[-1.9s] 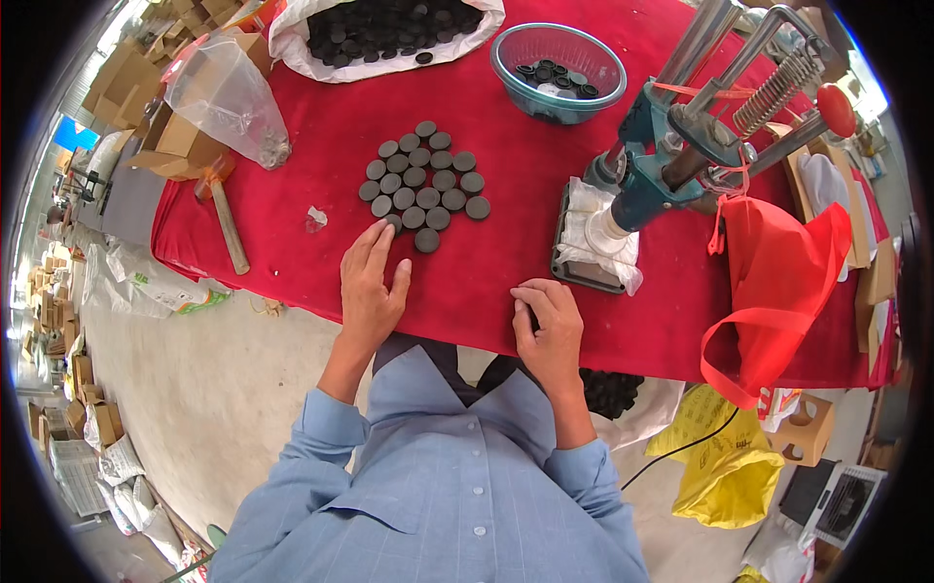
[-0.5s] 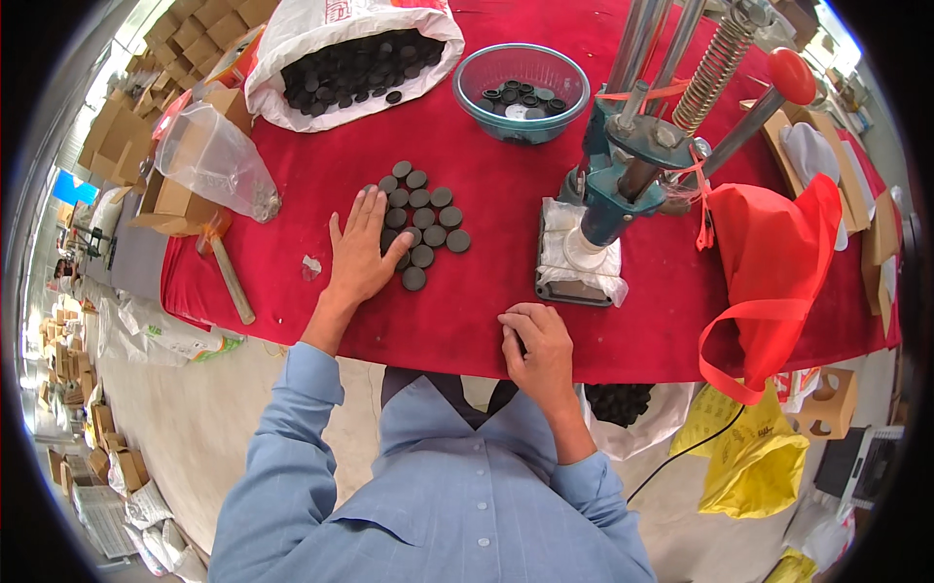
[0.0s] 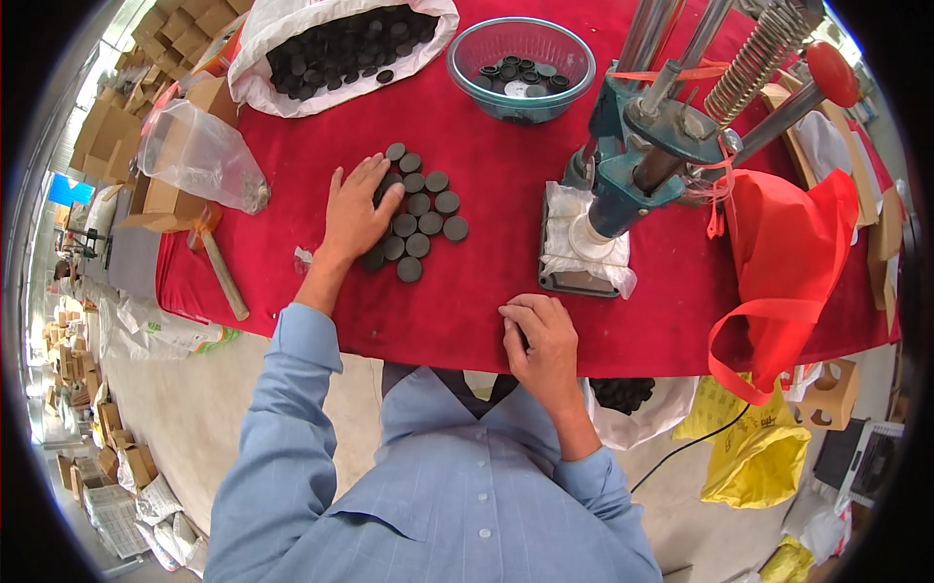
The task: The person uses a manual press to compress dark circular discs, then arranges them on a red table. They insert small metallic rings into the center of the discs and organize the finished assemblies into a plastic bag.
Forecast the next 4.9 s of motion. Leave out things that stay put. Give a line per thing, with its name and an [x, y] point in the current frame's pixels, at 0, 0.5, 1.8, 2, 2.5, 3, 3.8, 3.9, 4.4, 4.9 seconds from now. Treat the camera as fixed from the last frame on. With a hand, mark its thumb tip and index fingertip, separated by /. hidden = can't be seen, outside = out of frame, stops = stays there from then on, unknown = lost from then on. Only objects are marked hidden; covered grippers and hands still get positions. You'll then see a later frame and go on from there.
press lever with red knob: [832, 73] [832, 73] [832, 73] [832, 73] [832, 73] [832, 73] [832, 73] [832, 73] [832, 73] [815, 64]
dark round disc: [372, 258] hidden hidden hidden hidden [398, 290] [374, 310] [383, 310] [582, 261] [590, 257]
dark round disc: [455, 227] [455, 227] [463, 231] [464, 237] [473, 254] [449, 236] [466, 262] stops
dark round disc: [409, 268] [409, 268] [409, 268] [405, 264] [435, 278] [424, 276] [435, 284] stops
dark round disc: [430, 223] [430, 223] [430, 223] [424, 255] [442, 256] [435, 259] [439, 265] stops
dark round disc: [447, 203] [447, 203] hidden hidden [451, 236] [455, 242] stops
left hand: [397, 192]/[384, 160] [375, 241]/[323, 192] [397, 186]/[383, 153] [401, 191]/[397, 156] [412, 197]/[403, 160] [414, 282]/[365, 226] [400, 289]/[383, 266] [405, 291]/[383, 265] [581, 253]/[553, 199] [600, 242]/[567, 190]
right hand: [510, 324]/[507, 313] [508, 319]/[510, 298] [404, 164]/[402, 145] [415, 169]/[413, 154] [454, 181]/[455, 163] [446, 286]/[456, 241] [467, 280]/[477, 241] [471, 282]/[481, 243] [704, 285]/[702, 263] unknown

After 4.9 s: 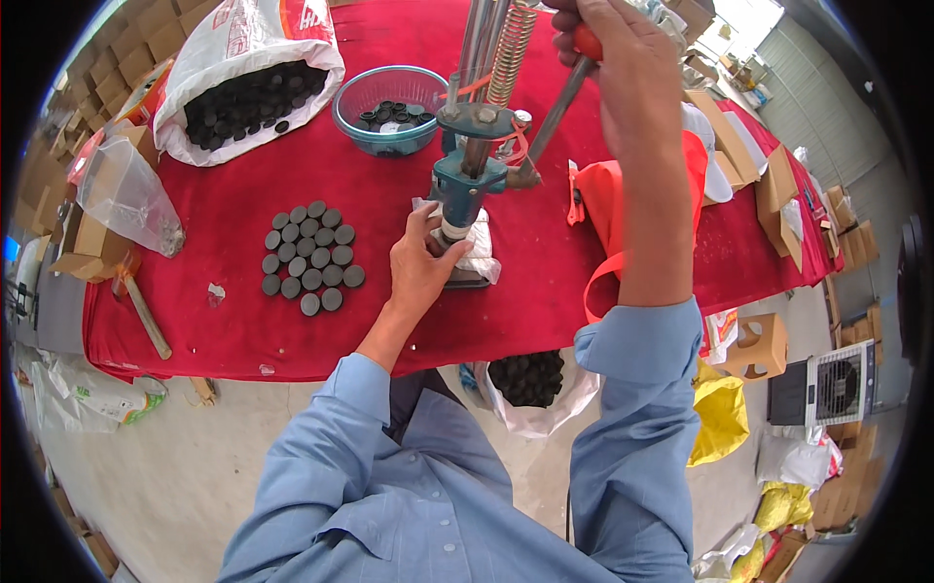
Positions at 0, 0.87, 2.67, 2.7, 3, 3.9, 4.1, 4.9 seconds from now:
press lever with red knob: [590, 41] [564, 350] [615, 148] [615, 140] [622, 198] [621, 195] [615, 128] [617, 130]
dark round disc: [439, 239] hidden [548, 288] stops
dark round disc: [353, 275] [354, 290] hidden hidden [490, 221] [556, 273] stops
dark round disc: [331, 299] hidden [435, 242] [436, 241] [436, 241] [463, 230] [468, 228] [522, 246]
dark round disc: [309, 305] [309, 305] [309, 305] [309, 305] [309, 305] [396, 255] [433, 237] [516, 221]
left hand: [465, 245]/[430, 206] [356, 302]/[352, 273] [444, 255]/[413, 201] [449, 252]/[418, 199] [458, 247]/[424, 199] [393, 272]/[384, 246] [435, 249]/[417, 221] [502, 257]/[511, 239]
right hand: outside/[556, 1] [556, 346]/[545, 334] [620, 119]/[591, 127] [619, 111]/[589, 120] [623, 173]/[595, 170] [606, 177]/[590, 169] [613, 98]/[585, 106] [617, 92]/[585, 104]

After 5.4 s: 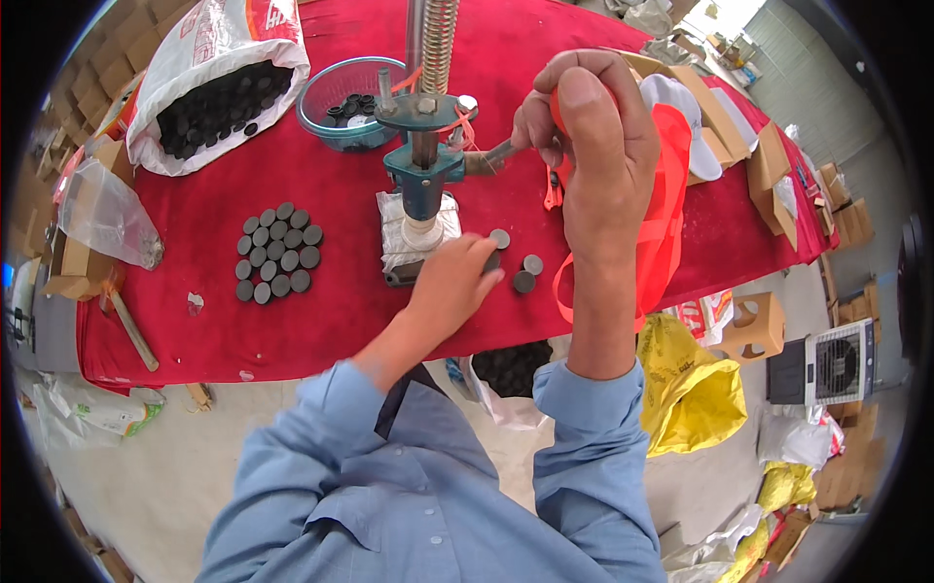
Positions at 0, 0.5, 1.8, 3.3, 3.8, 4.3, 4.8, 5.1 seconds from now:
press lever with red knob: [572, 108] [565, 104] [535, 344] [572, 285] [551, 324] [584, 126] [539, 338] [565, 303]
dark round disc: [490, 261] [401, 233] [413, 236] [458, 209] [560, 240] stops
dark round disc: [301, 281] [301, 281] [301, 281] [398, 232] [429, 224] [465, 215] [505, 207] [505, 207]
dark round disc: [309, 257] [309, 257] [309, 257] [309, 257] [307, 269] [403, 233] hidden hidden
left hand: [492, 271]/[487, 242] [423, 236]/[387, 196] [410, 245]/[388, 204] [427, 241]/[396, 201] [316, 278]/[306, 255] [429, 242]/[398, 195] [325, 242]/[317, 219] [324, 246]/[320, 224]
right hand: [569, 73]/[540, 81] [565, 64]/[534, 74] [520, 347]/[516, 321] [560, 294]/[538, 265] [540, 333]/[527, 302] [582, 92]/[547, 125] [534, 354]/[519, 318] [557, 308]/[535, 280]

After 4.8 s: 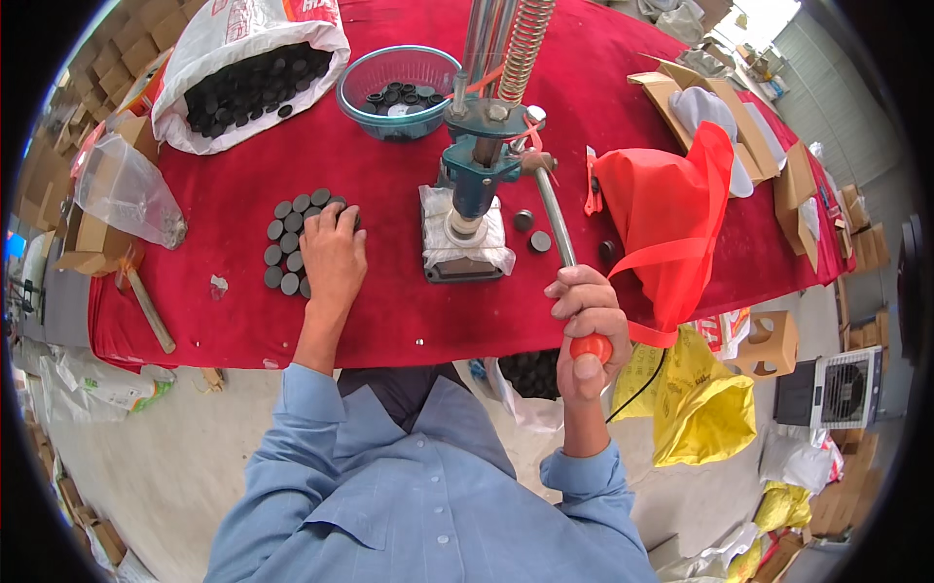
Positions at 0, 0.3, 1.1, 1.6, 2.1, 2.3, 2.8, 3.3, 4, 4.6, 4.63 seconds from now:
press lever with red knob: [590, 348] [624, 318] [647, 88] [596, 347] [627, 309] [660, 181] [660, 177] [599, 341] [645, 86] [657, 196] [655, 220]
dark round disc: hidden hidden [493, 218] [524, 233] stops
dark round disc: [352, 220] [351, 218] [454, 229] hidden hidden hidden [505, 212] [517, 203] stops
dark round disc: [312, 283] [312, 283] [312, 283] [312, 283] [324, 300] [372, 274] [449, 227] hidden hidden [516, 216] [516, 220]
dark round disc: [289, 284] [289, 284] [289, 284] [289, 284] [289, 284] [289, 284] [289, 284] [288, 290] [443, 234] [450, 226] [450, 226]
left hand: [362, 232]/[356, 208] [361, 236]/[359, 213] [475, 238]/[450, 193] [445, 248]/[424, 214] [336, 305]/[328, 282] [380, 280]/[363, 248] [470, 237]/[446, 196] [301, 291]/[292, 271] [450, 245]/[424, 206] [460, 236]/[442, 204] [452, 238]/[436, 208]
right hand: [586, 364]/[569, 327] [622, 323]/[594, 292] [649, 50]/[608, 93] [600, 352]/[575, 315] [625, 316]/[595, 280] [667, 151]/[618, 156] [678, 150]/[621, 163] [599, 354]/[574, 318] [650, 46]/[612, 91] [667, 174]/[615, 182] [664, 203]/[614, 201]

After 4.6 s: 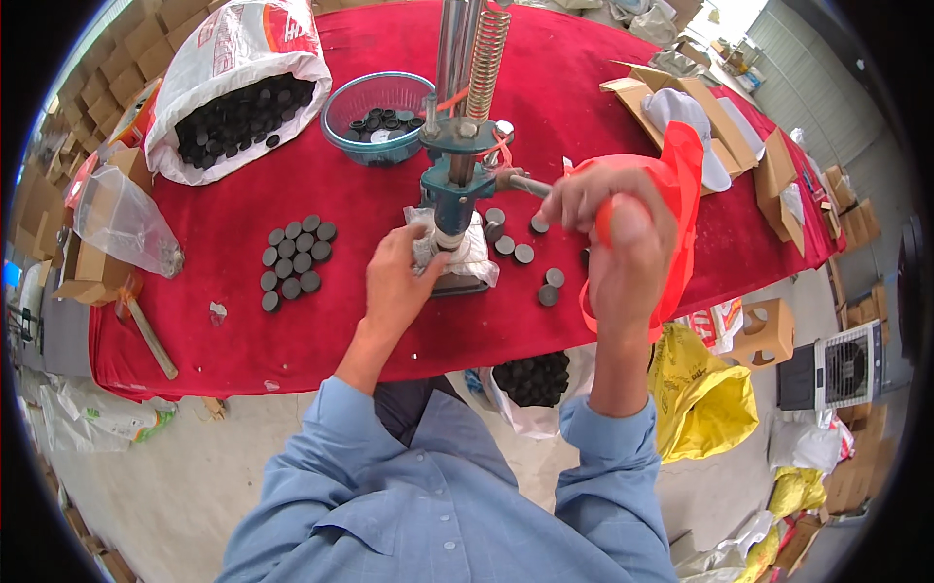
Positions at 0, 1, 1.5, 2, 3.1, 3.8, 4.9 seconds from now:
press lever with red knob: [619, 222] [617, 133] [600, 311] [569, 348] [622, 205] [569, 348] [573, 351]
dark round disc: [311, 283] [428, 253] hidden hidden hidden hidden hidden
dark round disc: [270, 302] [270, 302] [270, 302] [270, 314] [433, 246] hidden hidden
dark round disc: [290, 289] [290, 289] [290, 289] [290, 289] [290, 289] [300, 306] hidden
left hand: [440, 256]/[423, 228] [428, 266]/[410, 225] [414, 259]/[401, 235] [280, 317]/[265, 293] [457, 254]/[432, 218] [309, 306]/[298, 287] [350, 247]/[343, 226]
right hand: [623, 204]/[582, 208] [617, 103]/[579, 140] [593, 321]/[565, 292] [567, 359]/[547, 328] [629, 187]/[581, 201] [564, 360]/[544, 331] [571, 359]/[549, 333]

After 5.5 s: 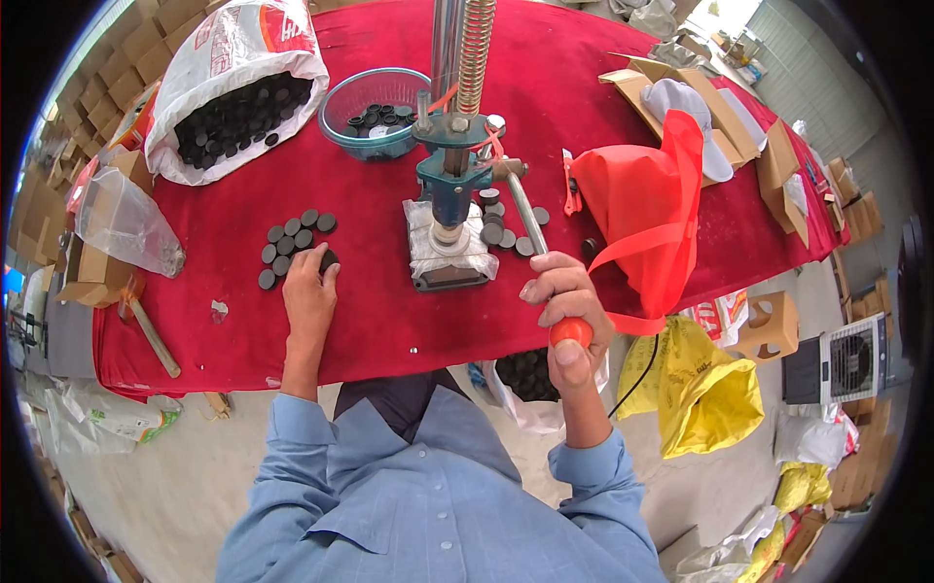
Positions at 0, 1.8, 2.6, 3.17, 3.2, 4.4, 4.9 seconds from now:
press lever with red knob: [571, 334] [613, 240] [571, 336] [604, 116] [603, 111] [610, 150] [611, 150]
dark round disc: [325, 223] [432, 247] hidden hidden hidden hidden hidden
dark round disc: [300, 260] [300, 260] [302, 268] [428, 242] [430, 239] hidden hidden
dark round disc: [266, 278] [266, 278] [266, 278] [266, 278] [266, 278] [331, 270] [435, 235]
left hand: [335, 266]/[326, 245] [443, 259]/[410, 210] [309, 278]/[298, 256] [438, 250]/[409, 204] [443, 249]/[411, 200] [346, 276]/[316, 249] [459, 244]/[434, 204]
right hand: [563, 345]/[545, 319] [605, 227]/[569, 235] [566, 347]/[544, 321] [609, 88]/[569, 137] [605, 82]/[571, 132] [615, 118]/[567, 154] [614, 120]/[567, 160]

